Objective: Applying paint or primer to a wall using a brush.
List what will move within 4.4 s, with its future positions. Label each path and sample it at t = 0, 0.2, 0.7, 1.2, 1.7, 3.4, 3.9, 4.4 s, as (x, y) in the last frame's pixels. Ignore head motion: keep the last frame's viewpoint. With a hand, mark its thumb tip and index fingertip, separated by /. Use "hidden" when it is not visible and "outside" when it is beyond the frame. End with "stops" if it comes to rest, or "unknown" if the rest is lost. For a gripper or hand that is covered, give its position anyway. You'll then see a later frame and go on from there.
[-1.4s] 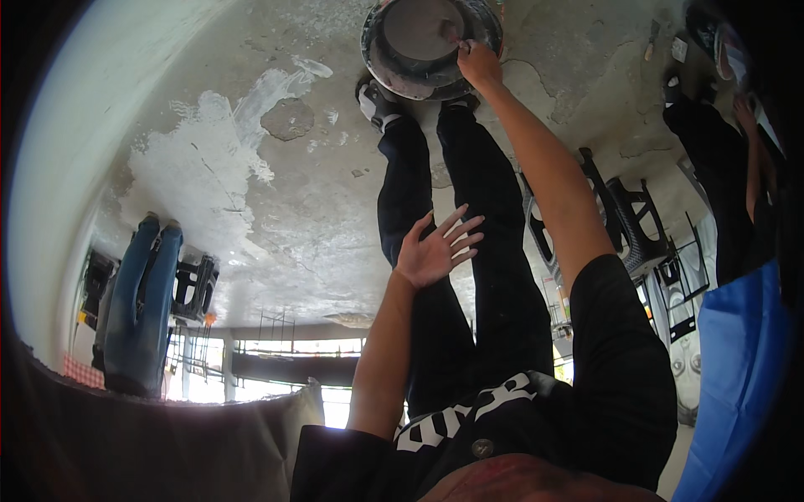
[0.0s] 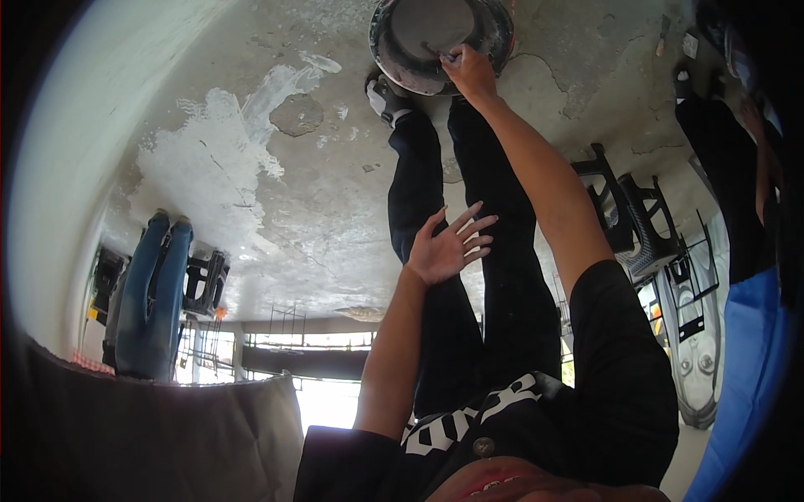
paint brush: (438, 54) (454, 40) (446, 45) (441, 37) (434, 55) (461, 46) (466, 41) (461, 46)
right hand: (439, 58)/(452, 52) (458, 42)/(473, 40) (437, 61)/(448, 53) (453, 42)/(467, 35) (441, 71)/(440, 49) (472, 64)/(476, 61) stops

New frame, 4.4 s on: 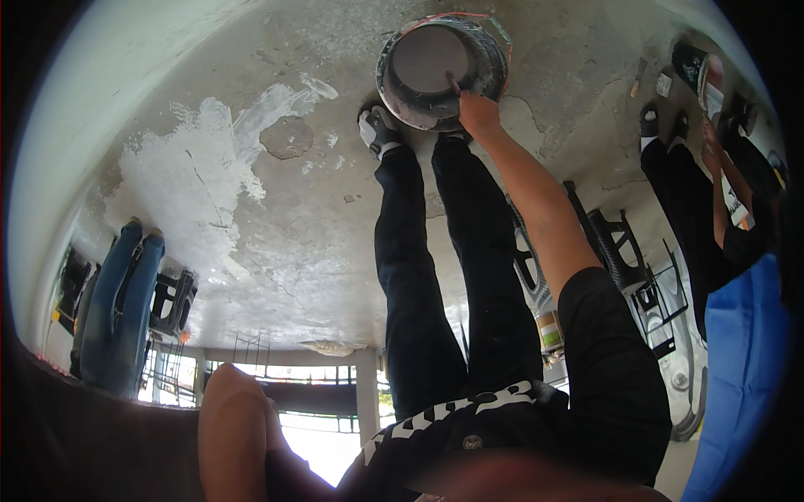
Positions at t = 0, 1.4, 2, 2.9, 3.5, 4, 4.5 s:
paint brush: (455, 85) (453, 71) (464, 72) (440, 84) (424, 94) (455, 69) (431, 89)
right hand: (465, 104)/(468, 100) (457, 89)/(463, 82) (466, 83)/(475, 87) (447, 93)/(453, 92) (437, 100)/(443, 100) (444, 92)/(451, 90) (438, 99)/(444, 99)

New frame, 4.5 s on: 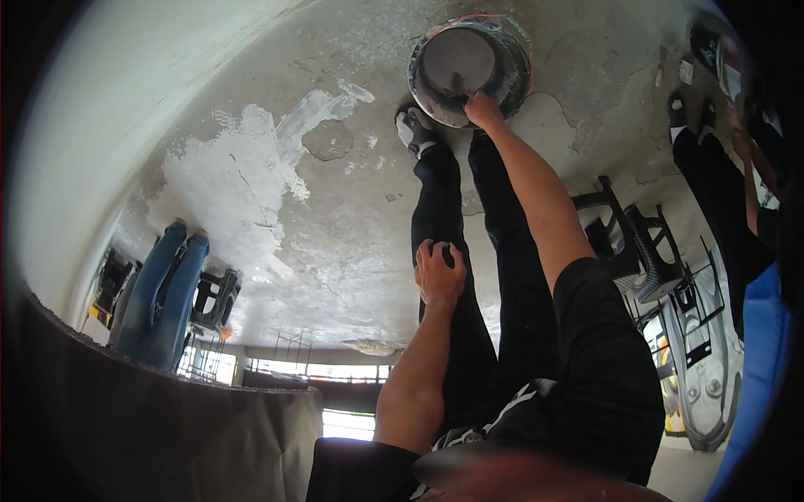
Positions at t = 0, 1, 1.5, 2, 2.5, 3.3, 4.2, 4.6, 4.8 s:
paint brush: (461, 88) (468, 64) (456, 89) (472, 63) (458, 94) (452, 90) (480, 67) (454, 87) (461, 85)
right hand: (468, 98)/(474, 97) (475, 76)/(481, 75) (461, 97)/(468, 99) (469, 77)/(477, 75) (461, 101)/(466, 96) (447, 100)/(460, 100) (476, 78)/(479, 84) (452, 95)/(455, 102) (463, 88)/(460, 99)

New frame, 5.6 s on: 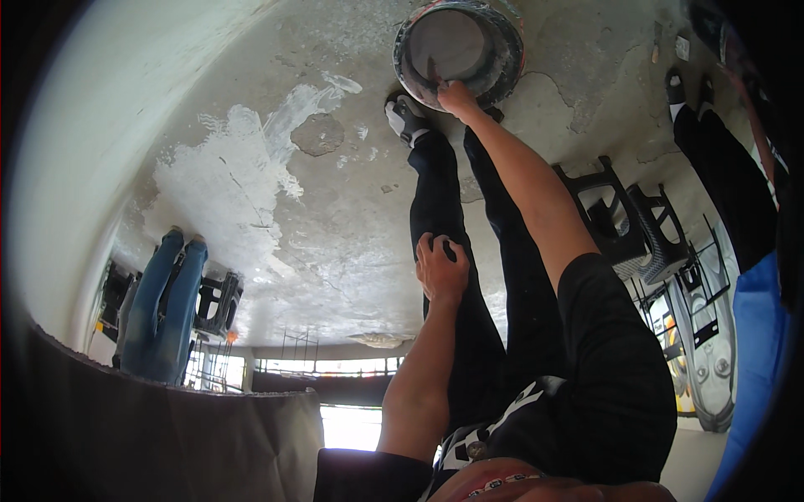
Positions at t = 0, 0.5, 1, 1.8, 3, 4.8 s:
paint brush: (437, 75) (477, 66) (448, 76) (467, 73) (463, 64) (457, 57)
left hand: (453, 244)/(445, 240) (457, 243)/(449, 239) (460, 242)/(451, 237) (457, 241)/(448, 236) (468, 239)/(458, 234) (457, 241)/(449, 237)
right hand: (438, 89)/(443, 90) (473, 72)/(479, 76) (453, 94)/(458, 93) (471, 85)/(479, 85) (468, 71)/(468, 61) (469, 74)/(463, 61)

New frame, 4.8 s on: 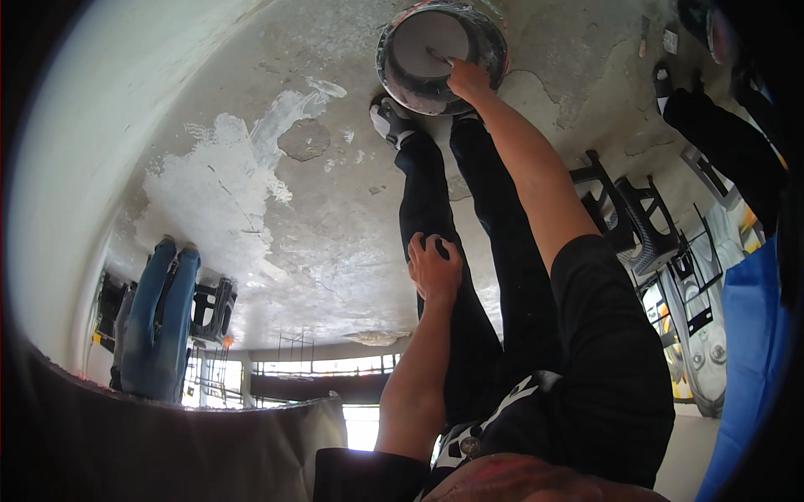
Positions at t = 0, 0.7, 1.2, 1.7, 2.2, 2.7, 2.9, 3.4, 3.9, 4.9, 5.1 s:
paint brush: (441, 58) (435, 75) (465, 36) (431, 75) (442, 82) (464, 58) (453, 56) (425, 69) (447, 76) (458, 48) (440, 58)
right hand: (454, 75)/(447, 61) (447, 73)/(441, 72) (470, 50)/(472, 40) (436, 89)/(436, 79) (457, 80)/(444, 77) (463, 68)/(466, 65) (453, 66)/(459, 62) (433, 79)/(430, 70) (467, 83)/(454, 75) (458, 66)/(463, 61) (445, 80)/(450, 75)

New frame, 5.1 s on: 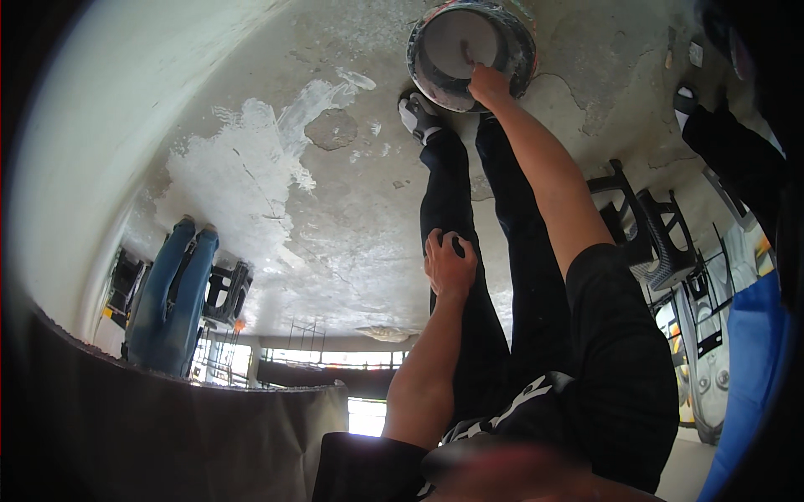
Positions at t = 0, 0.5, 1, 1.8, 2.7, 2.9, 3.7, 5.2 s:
paint brush: (469, 56) (485, 63) (458, 60) (491, 44) (466, 71) (465, 76) (467, 66) (451, 63)
right hand: (473, 79)/(478, 74) (491, 68)/(495, 70) (456, 65)/(462, 60) (491, 52)/(499, 47) (479, 58)/(480, 61) (475, 68)/(475, 66) (470, 73)/(471, 67) (464, 56)/(462, 58)

